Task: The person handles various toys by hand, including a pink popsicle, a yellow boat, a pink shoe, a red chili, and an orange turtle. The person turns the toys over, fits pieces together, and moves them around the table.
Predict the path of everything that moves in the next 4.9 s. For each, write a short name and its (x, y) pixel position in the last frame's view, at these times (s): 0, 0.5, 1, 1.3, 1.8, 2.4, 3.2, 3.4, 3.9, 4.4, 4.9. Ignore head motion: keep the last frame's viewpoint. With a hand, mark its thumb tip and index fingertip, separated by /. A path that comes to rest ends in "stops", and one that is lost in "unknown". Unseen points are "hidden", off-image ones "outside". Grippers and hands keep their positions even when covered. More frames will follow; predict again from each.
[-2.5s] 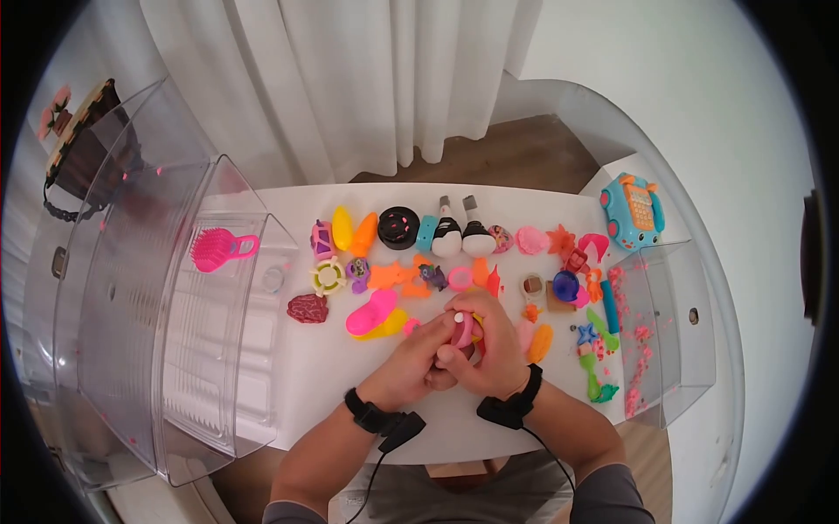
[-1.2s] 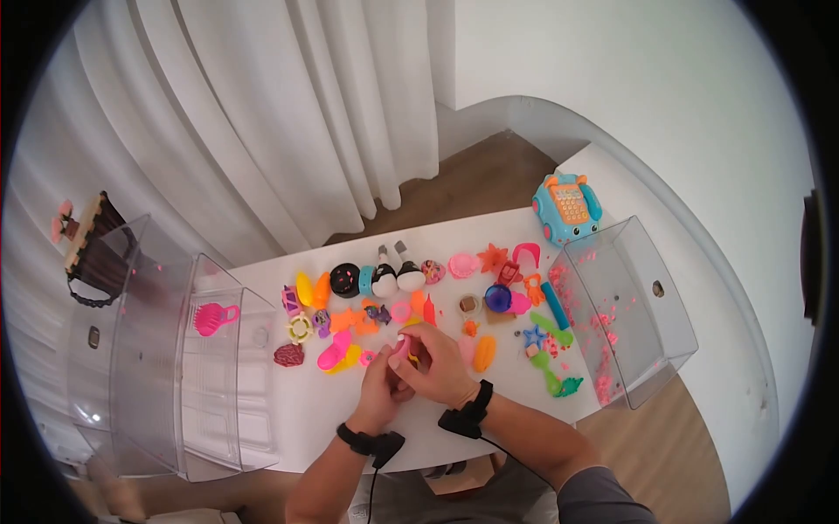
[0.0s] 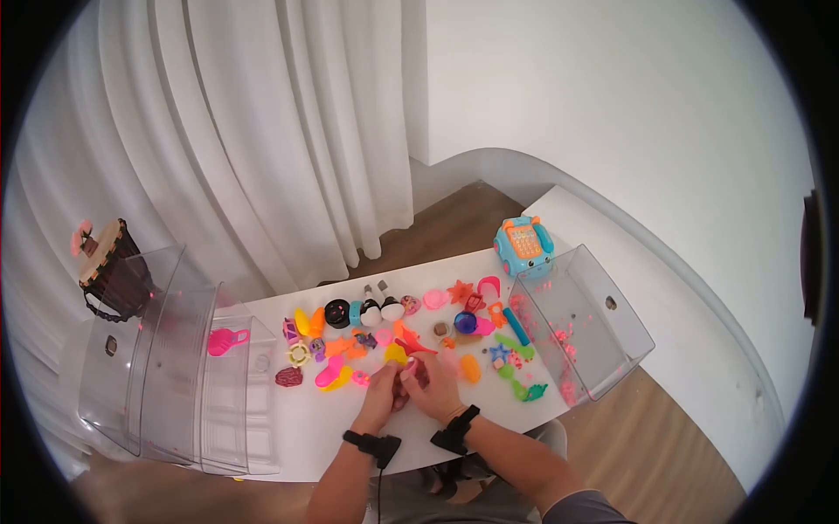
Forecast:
left hand: (392, 360)/(409, 373) (402, 359)/(412, 378) (400, 361)/(412, 374) (398, 361)/(407, 372) (409, 367)/(411, 373) (393, 359)/(410, 367) (390, 361)/(406, 363) (390, 363)/(404, 365) (391, 366)/(406, 364) (395, 368)/(412, 364) (386, 370)/(405, 363)

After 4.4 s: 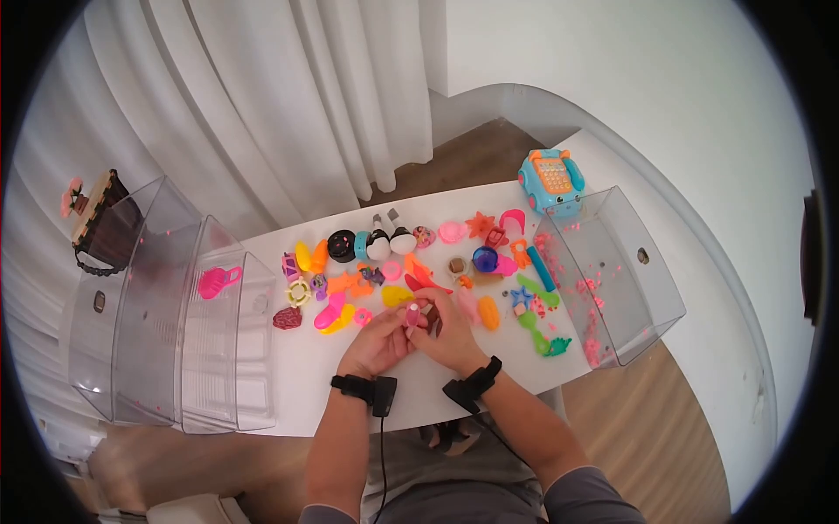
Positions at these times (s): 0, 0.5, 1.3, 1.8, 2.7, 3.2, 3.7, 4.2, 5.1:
small pink toy popsicle: (414, 316) (431, 300) (425, 313) stops
left hand: (403, 309)/(423, 305) (392, 311)/(415, 304) (348, 278)/(351, 279) (359, 283)/(363, 279) (410, 313)/(412, 290) (391, 295)/(394, 281) (362, 281)/(366, 275) stops
right hand: (412, 330)/(418, 297) (427, 318)/(434, 288) (425, 324)/(424, 297) (436, 318)/(434, 293) (447, 299)/(450, 285) (454, 294)/(458, 286) (442, 304)/(447, 294) (438, 308)/(445, 300) (445, 304)/(447, 297)

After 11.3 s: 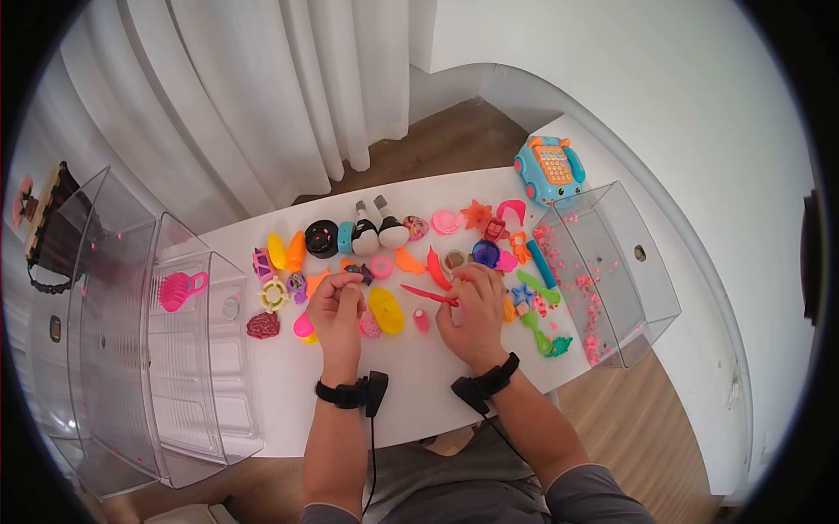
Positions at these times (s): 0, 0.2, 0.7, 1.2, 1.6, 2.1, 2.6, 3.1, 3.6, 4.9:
red toy knife: (429, 295) (418, 293) (436, 294) (441, 296) (419, 290) (448, 304) (418, 295) (436, 298) (435, 298) (418, 293)

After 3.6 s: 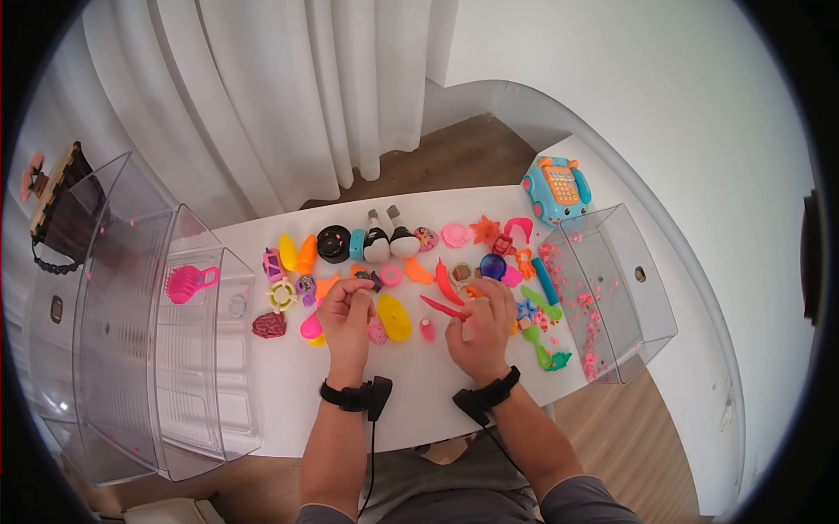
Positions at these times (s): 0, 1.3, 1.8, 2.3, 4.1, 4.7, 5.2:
red toy knife: (443, 308) (427, 302) (441, 305) (431, 302) (425, 299) stops

